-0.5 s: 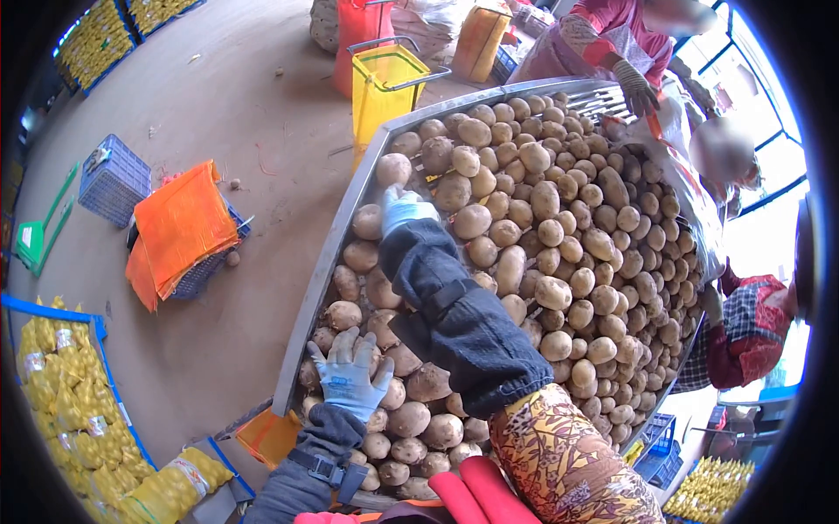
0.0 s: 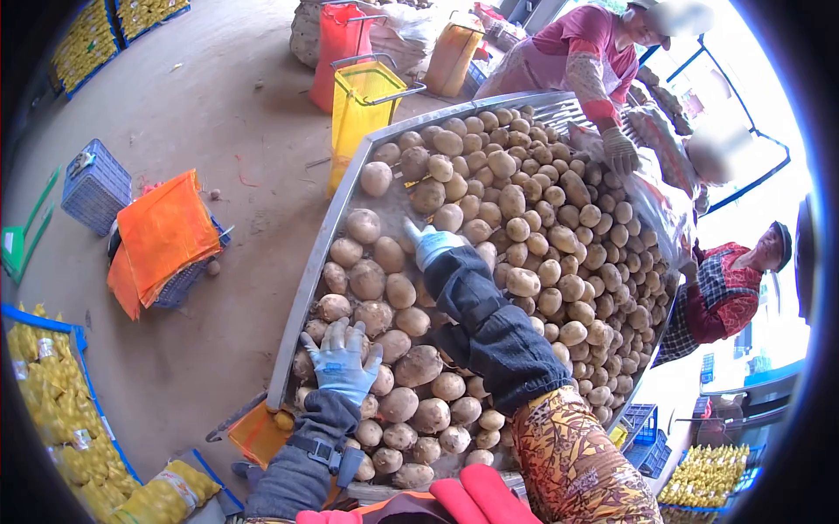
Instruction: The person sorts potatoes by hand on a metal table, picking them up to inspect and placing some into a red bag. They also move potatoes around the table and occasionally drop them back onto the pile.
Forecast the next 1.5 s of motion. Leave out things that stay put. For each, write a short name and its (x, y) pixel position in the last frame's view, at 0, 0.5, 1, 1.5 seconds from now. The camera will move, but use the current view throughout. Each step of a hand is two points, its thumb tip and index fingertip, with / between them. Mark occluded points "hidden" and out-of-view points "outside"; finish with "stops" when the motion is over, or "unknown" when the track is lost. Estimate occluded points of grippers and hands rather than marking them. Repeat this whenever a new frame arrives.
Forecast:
round light-brown potato: hidden (489, 376) (524, 434) (529, 461)
oval light-brown potato: hidden (501, 406) (509, 464) (510, 496)
left hand: (378, 349)/(361, 327) (377, 349)/(361, 326) (512, 441)/(508, 428) (529, 482)/(526, 454)
right hand: (419, 248)/(408, 225) (515, 352)/(487, 341) (516, 453)/(526, 415) (527, 477)/(532, 447)

